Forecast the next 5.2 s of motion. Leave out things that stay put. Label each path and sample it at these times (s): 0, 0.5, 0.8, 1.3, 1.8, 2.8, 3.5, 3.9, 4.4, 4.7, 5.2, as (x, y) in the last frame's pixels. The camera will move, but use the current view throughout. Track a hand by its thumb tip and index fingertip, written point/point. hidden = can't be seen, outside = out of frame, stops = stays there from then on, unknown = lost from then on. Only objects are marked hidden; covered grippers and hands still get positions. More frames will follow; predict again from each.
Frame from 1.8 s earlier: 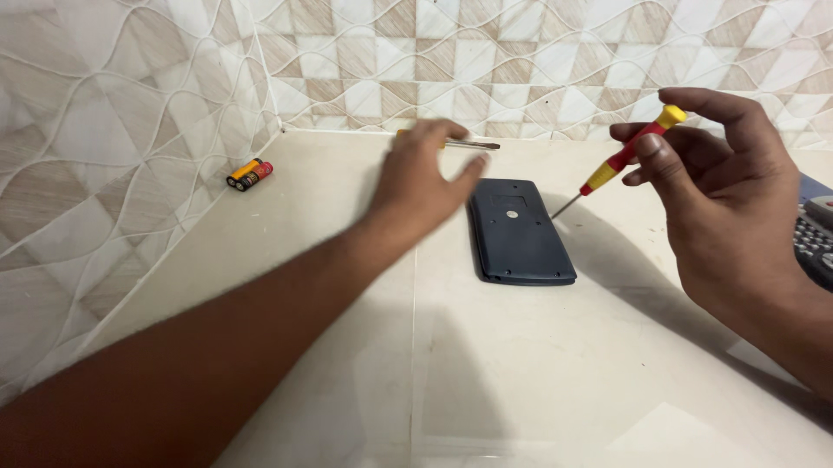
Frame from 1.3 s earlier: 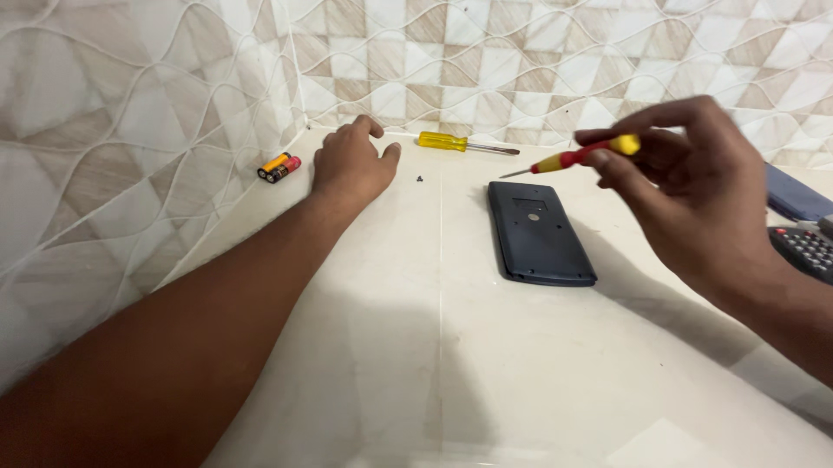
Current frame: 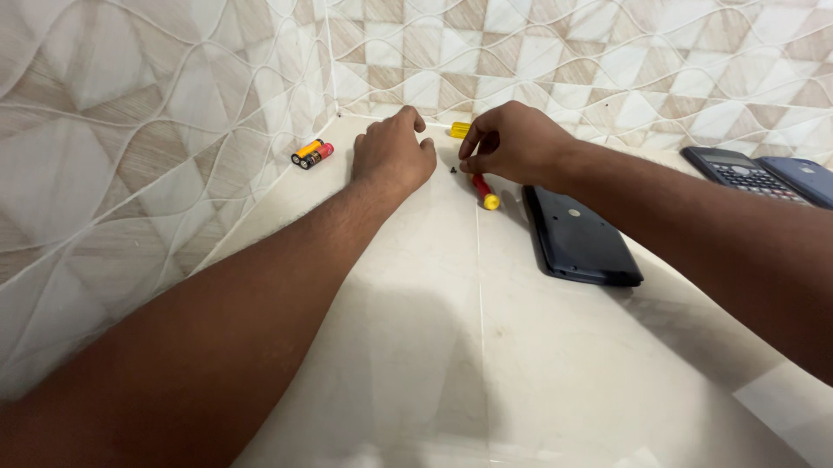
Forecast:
tiny black screw: (454, 170) (452, 169) (475, 169) (524, 168) (590, 167) (612, 181) (604, 180) (608, 184) (607, 177) (605, 180) (601, 260)
left hand: (427, 145)/(416, 129) (431, 148)/(418, 129) (432, 147)/(419, 130) (454, 133)/(446, 122) (582, 184)/(576, 167) (603, 189)/(602, 181) (603, 173)/(592, 177) (607, 187)/(595, 182) (603, 171)/(602, 183) (601, 170)/(596, 188) (571, 327)/(575, 233)
right hand: (467, 173)/(468, 164) (454, 171)/(460, 167) (454, 169)/(459, 168) (485, 130)/(489, 141) (601, 161)/(590, 184) (621, 180)/(603, 201) (618, 198)/(627, 174) (617, 205)/(618, 182) (619, 191)/(622, 177) (620, 192)/(625, 185) (611, 263)/(603, 256)

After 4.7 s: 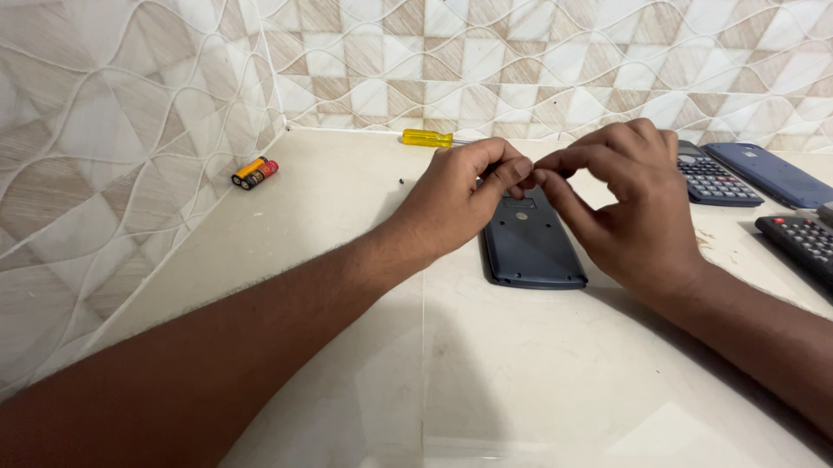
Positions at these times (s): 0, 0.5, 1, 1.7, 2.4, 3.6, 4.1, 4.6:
tiny black screw: (534, 174) (536, 253) (522, 270) (520, 272) (520, 271) hidden hidden hidden
left hand: (528, 165)/(526, 183) (510, 322)/(514, 228) (509, 322)/(512, 232) (509, 322)/(512, 232) (507, 320)/(513, 230) (507, 316)/(504, 230) (507, 317)/(502, 235) (506, 314)/(505, 226)
right hand: (548, 184)/(551, 177) (544, 255)/(538, 249) (539, 270)/(528, 265) (544, 270)/(519, 264) (538, 271)/(517, 261) (523, 268)/(537, 240) (528, 270)/(534, 243) (533, 230)/(540, 225)

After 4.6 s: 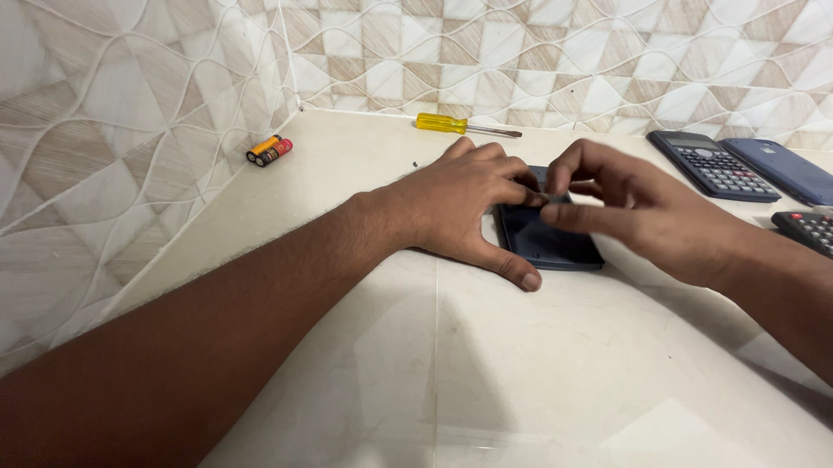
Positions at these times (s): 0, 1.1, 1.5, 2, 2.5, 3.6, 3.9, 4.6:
red and yellow precision screwdriver: hidden (447, 137) (554, 150) (602, 133) (584, 153) (571, 168) stops
left hand: (521, 298)/(520, 211) (443, 155)/(437, 126) (549, 164)/(564, 88) (564, 208)/(556, 82) (522, 286)/(537, 207) stops
right hand: (551, 213)/(558, 208) (618, 124)/(607, 157) (574, 173)/(585, 117) (598, 144)/(633, 61) (604, 137)/(608, 68) (586, 159)/(587, 88) stops

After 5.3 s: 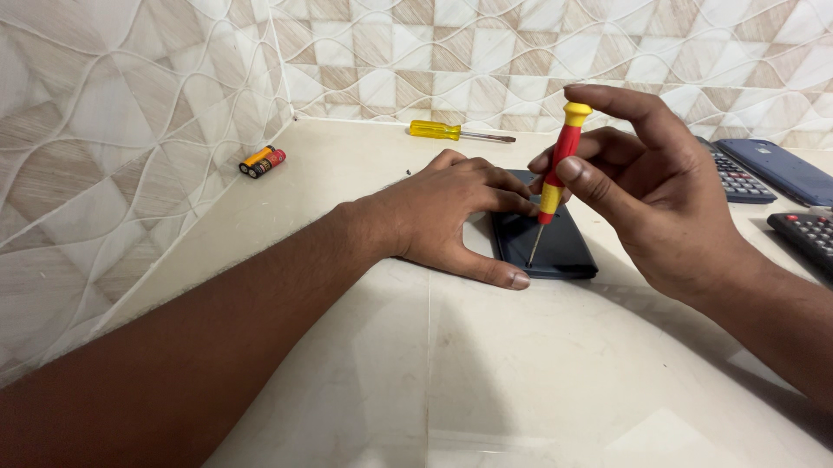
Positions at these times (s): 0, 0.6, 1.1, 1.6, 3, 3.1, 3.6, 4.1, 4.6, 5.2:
left hand: (512, 296)/(528, 215) (512, 294)/(527, 217) (507, 277)/(529, 220) stops
right hand: (569, 175)/(569, 101) (568, 176)/(572, 109) (576, 165)/(572, 105) (562, 172)/(574, 110) (572, 165)/(569, 111) (574, 165)/(571, 111) (560, 175)/(578, 117) (568, 170)/(562, 100) (565, 175)/(566, 114) (571, 172)/(572, 112)

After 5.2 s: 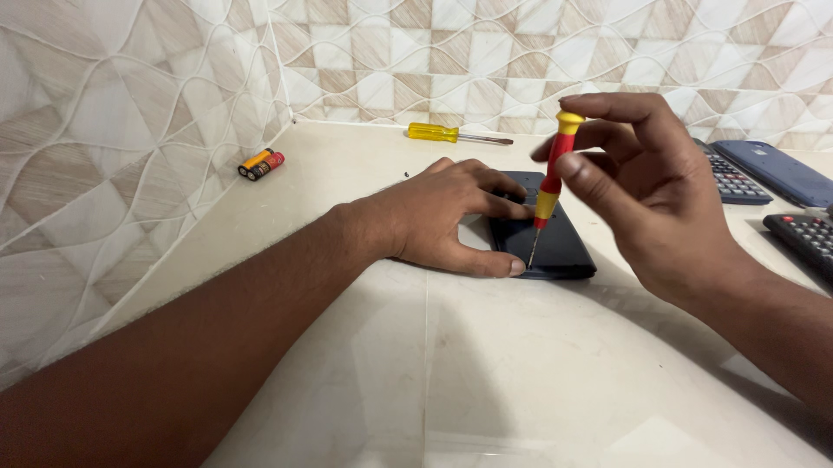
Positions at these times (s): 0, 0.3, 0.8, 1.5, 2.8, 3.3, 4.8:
right hand: (567, 174)/(568, 115) (576, 161)/(568, 109) (568, 169)/(582, 118) (579, 160)/(569, 111) (571, 169)/(572, 116) (562, 172)/(580, 117) (578, 160)/(571, 111)

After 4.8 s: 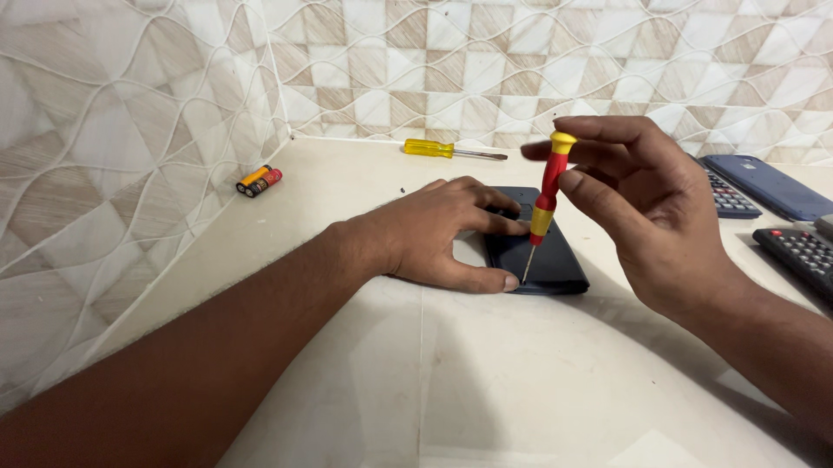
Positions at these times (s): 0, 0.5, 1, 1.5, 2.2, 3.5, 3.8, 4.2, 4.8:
right hand: (568, 180)/(560, 133) (551, 194)/(563, 140) (570, 178)/(557, 133) (558, 186)/(560, 135) (566, 180)/(551, 133) (560, 188)/(563, 141) (564, 189)/(566, 145) (566, 180)/(557, 137) (554, 192)/(564, 143)

